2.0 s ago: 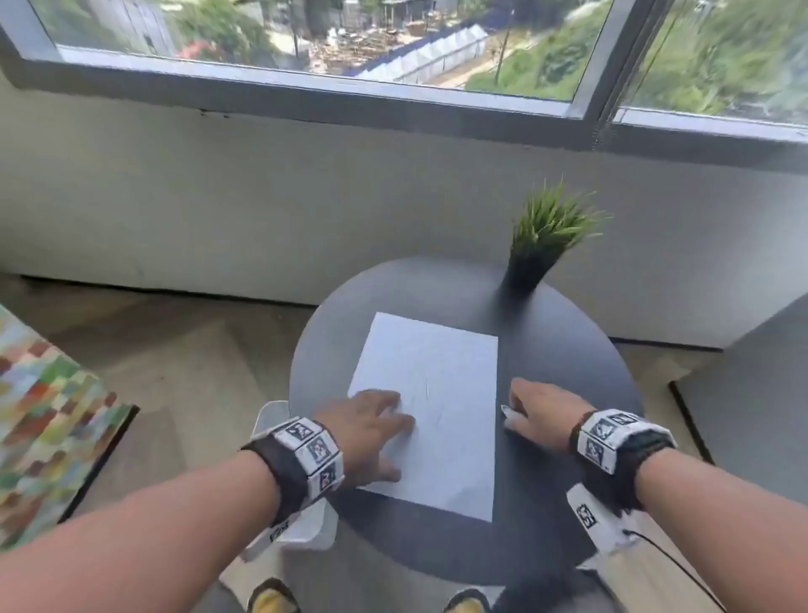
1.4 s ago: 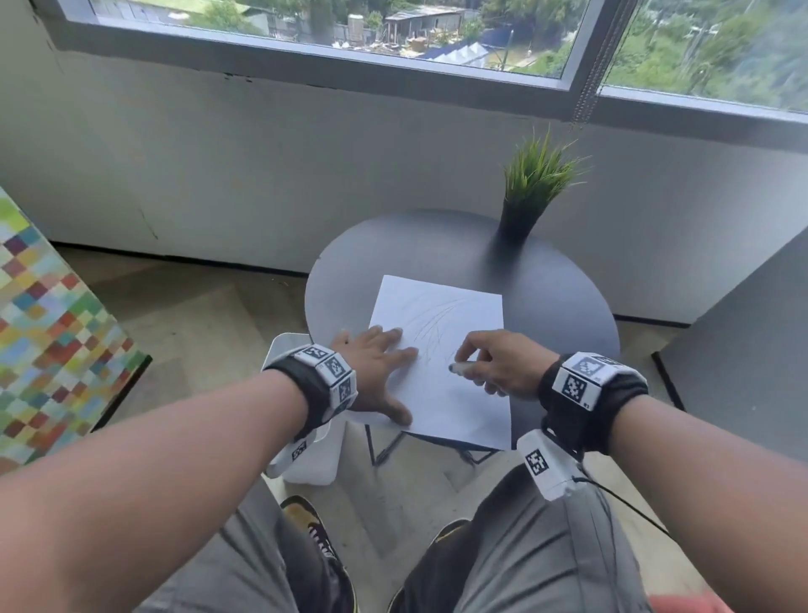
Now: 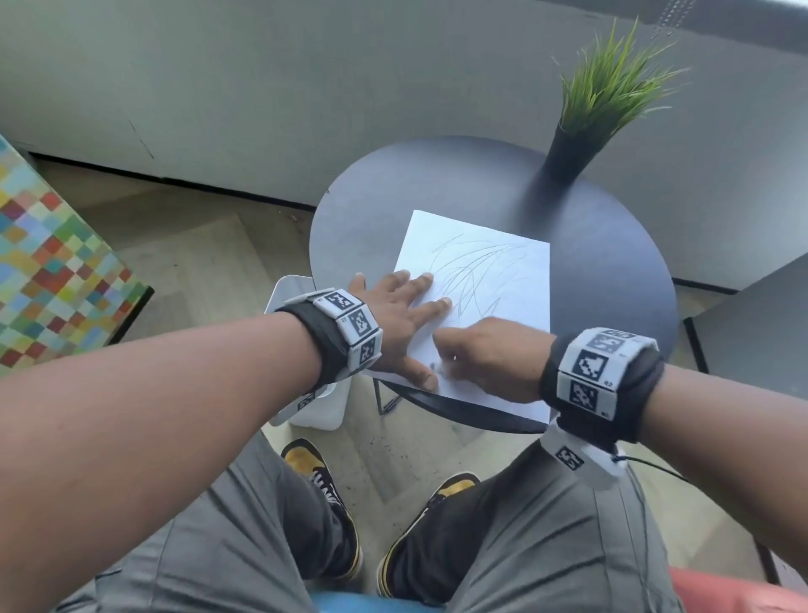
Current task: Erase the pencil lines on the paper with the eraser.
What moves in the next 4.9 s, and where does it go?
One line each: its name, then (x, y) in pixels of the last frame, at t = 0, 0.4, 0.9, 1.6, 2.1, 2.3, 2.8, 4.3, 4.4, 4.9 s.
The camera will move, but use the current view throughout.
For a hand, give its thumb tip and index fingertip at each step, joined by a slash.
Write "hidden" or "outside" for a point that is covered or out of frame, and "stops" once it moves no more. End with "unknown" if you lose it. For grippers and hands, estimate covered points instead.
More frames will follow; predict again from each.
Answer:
white paper sheet with pencil lines: (470, 311) (465, 312) (470, 305) (470, 306) (472, 308) (470, 308) (469, 308) (498, 342) (497, 342) (497, 351)
small white eraser: (438, 367) (443, 345) (422, 370) (430, 362) (425, 380) (456, 350) (475, 352) (461, 309) (455, 311) (449, 318)
left hand: (440, 385)/(447, 297) (447, 392)/(448, 305) (428, 392)/(439, 298) (423, 398)/(439, 300) (423, 398)/(451, 306) (424, 399)/(458, 311) (427, 401)/(461, 311) (431, 396)/(435, 297) (430, 397)/(434, 296) (415, 400)/(441, 295)
right hand: (448, 364)/(453, 358) (441, 341)/(451, 337) (429, 370)/(434, 363) (442, 355)/(447, 348) (436, 388)/(443, 375) (455, 349)/(468, 348) (473, 346)/(491, 350) (457, 308)/(474, 309) (452, 307)/(466, 304) (452, 314)/(459, 310)

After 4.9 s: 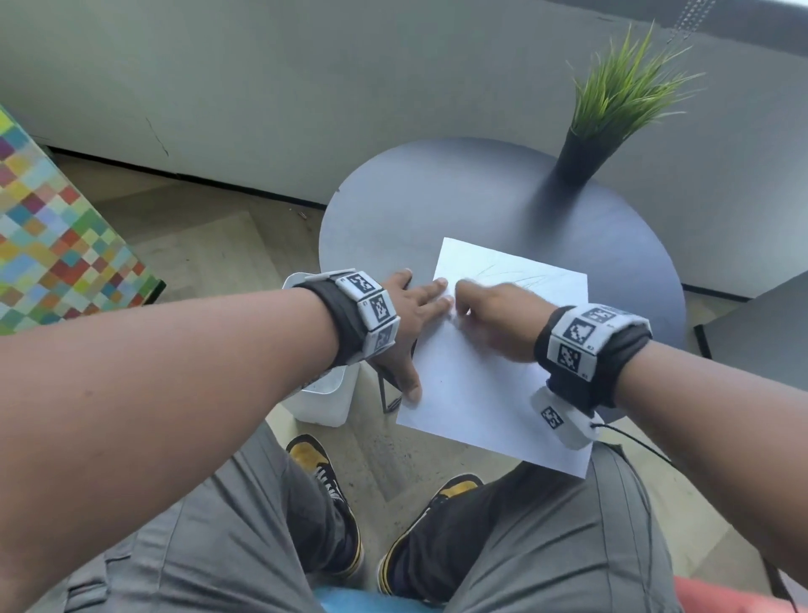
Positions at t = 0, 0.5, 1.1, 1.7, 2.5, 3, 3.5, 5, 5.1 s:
white paper sheet with pencil lines: (502, 353) (500, 357) (491, 373) (491, 363) stops
small white eraser: (456, 319) (456, 318) (445, 333) (438, 346) (448, 336) (480, 314) (446, 361) (446, 372) (478, 339)
left hand: (420, 398)/(448, 296) (423, 395)/(445, 300) (431, 384)/(450, 297) (429, 378)/(449, 285) (429, 385)/(458, 289) (432, 390)/(469, 293) (435, 395)/(475, 296) stops
right hand: (459, 315)/(466, 311) (457, 319)/(462, 314) (449, 328)/(455, 323) (449, 341)/(445, 333) (459, 331)/(463, 325) (484, 312)/(493, 309) (463, 357)/(462, 348) (470, 380)/(465, 372) (482, 337)/(494, 333)

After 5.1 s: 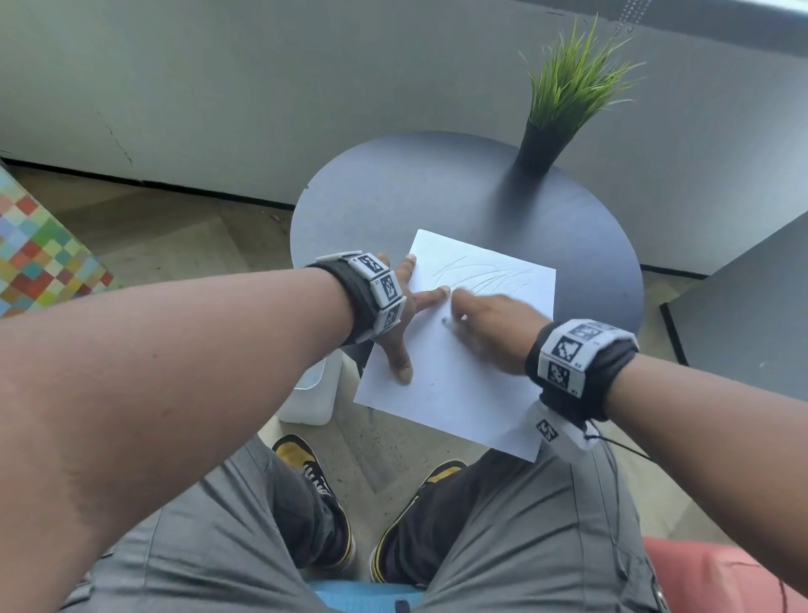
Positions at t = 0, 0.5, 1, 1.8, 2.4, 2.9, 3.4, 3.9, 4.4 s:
small white eraser: (449, 322) (467, 309) (440, 319) (445, 333) (450, 330) (426, 346) (475, 324) (451, 364) (479, 323)
left hand: (413, 384)/(450, 284) (416, 379)/(447, 285) (433, 381)/(447, 290) (434, 387)/(449, 284) (436, 385)/(453, 284) (437, 391)/(451, 286) (445, 394)/(464, 289) (438, 391)/(460, 287) (445, 394)/(460, 287)
right hand: (453, 320)/(465, 316) (466, 305)/(481, 309) (439, 314)/(445, 310) (441, 330)/(448, 326) (445, 328)/(453, 323) (422, 344)/(418, 336) (468, 321)/(481, 319) (456, 360)/(464, 356) (477, 319)/(489, 320)

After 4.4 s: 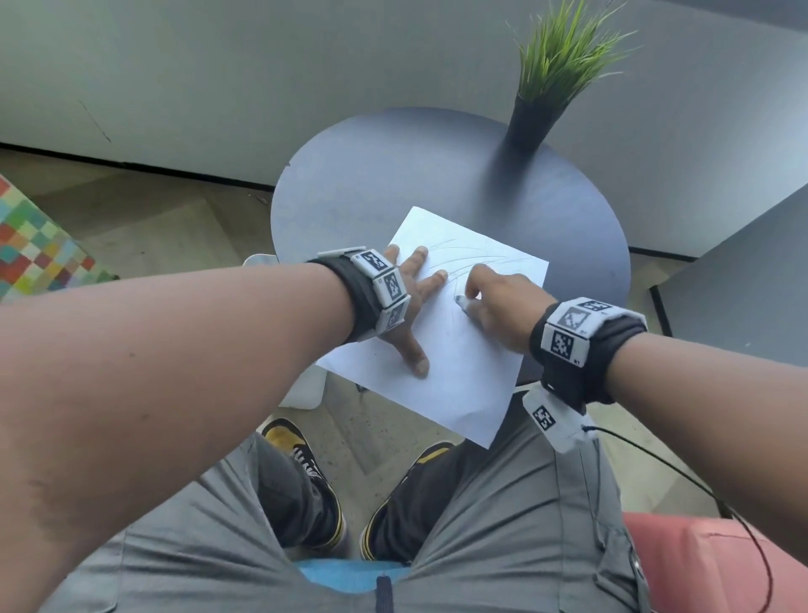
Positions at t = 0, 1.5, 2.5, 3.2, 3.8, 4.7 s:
small white eraser: (463, 302) (458, 341) (484, 299) (484, 299) (474, 315) (469, 294)
left hand: (428, 373)/(445, 266) (441, 377)/(453, 269) (442, 378)/(456, 272) (443, 380)/(463, 277) (458, 373)/(463, 276) (442, 375)/(448, 267)
right hand: (461, 298)/(474, 299) (465, 341)/(474, 337) (483, 295)/(493, 298) (486, 304)/(497, 301) (473, 322)/(482, 317) (472, 294)/(475, 289)

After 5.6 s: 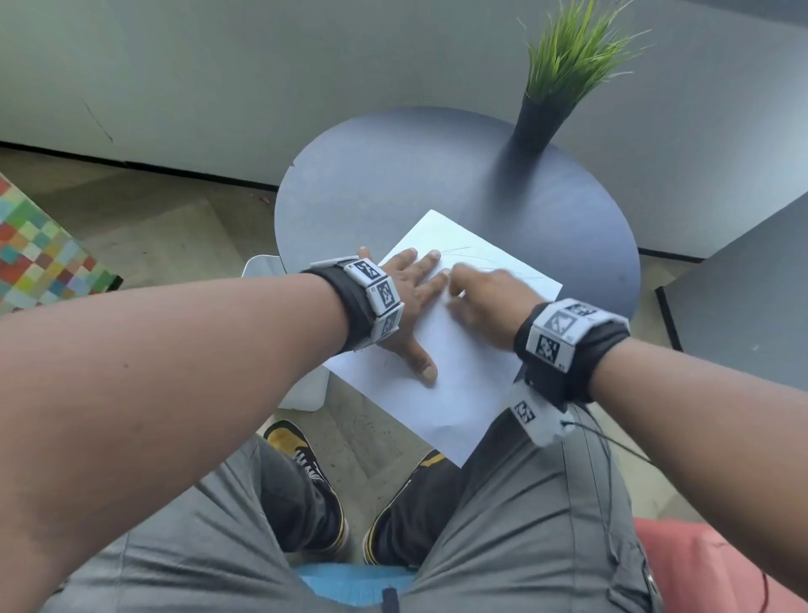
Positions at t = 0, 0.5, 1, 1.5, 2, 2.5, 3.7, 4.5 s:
white paper sheet with pencil lines: (444, 332) (443, 333) (444, 333) (443, 334) (461, 331) (466, 341) stops
small white eraser: (452, 303) (429, 342) (459, 297) (424, 328) (485, 295) (423, 291) (444, 266) (409, 307)
left hand: (438, 379)/(446, 267) (437, 381)/(452, 272) (436, 379)/(451, 272) (441, 378)/(452, 271) (416, 354)/(409, 259) (420, 363)/(410, 255) (420, 363)/(414, 256) (417, 365)/(428, 261)
right hand: (449, 298)/(451, 285) (451, 343)/(440, 337) (467, 296)/(468, 292) (442, 343)/(440, 332) (481, 290)/(493, 291) (425, 290)/(429, 288) (444, 264)/(456, 264) (428, 315)/(424, 301)

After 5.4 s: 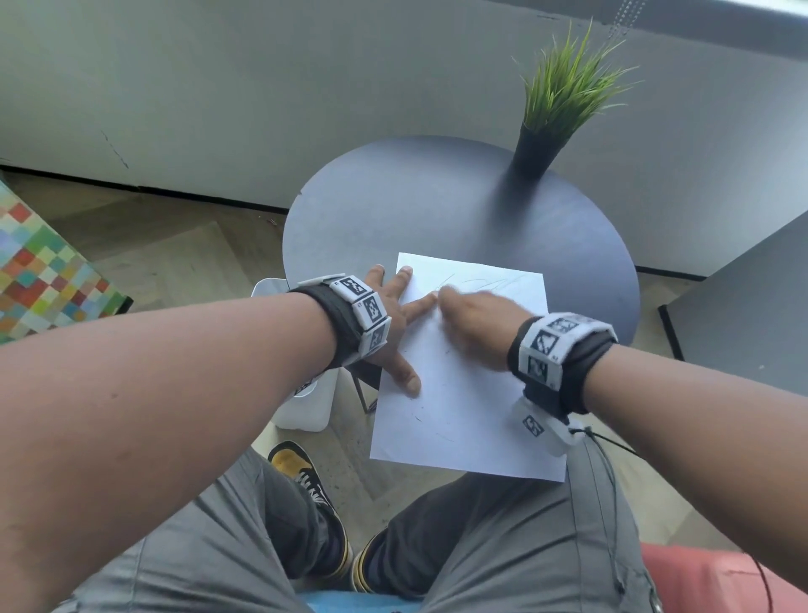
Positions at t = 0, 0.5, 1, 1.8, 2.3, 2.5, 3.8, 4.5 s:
white paper sheet with pencil lines: (470, 367) (467, 369) (467, 369) (467, 368) (465, 370) (464, 371) (450, 376) (446, 378)
small white eraser: (443, 324) (439, 339) (449, 332) (451, 335) (473, 320) (474, 314) (463, 317) (450, 339)
left hand: (422, 390)/(437, 288) (420, 393)/(443, 293) (419, 394)/(446, 295) (416, 393)/(445, 295) (437, 387)/(445, 301) (448, 389)/(440, 304) (430, 391)/(446, 294) (426, 394)/(454, 303)
right hand: (453, 325)/(454, 312) (446, 339)/(456, 332) (463, 331)/(460, 319) (453, 339)/(454, 325) (478, 316)/(487, 316) (477, 310)/(489, 310) (470, 317)/(475, 312) (466, 347)/(455, 335)

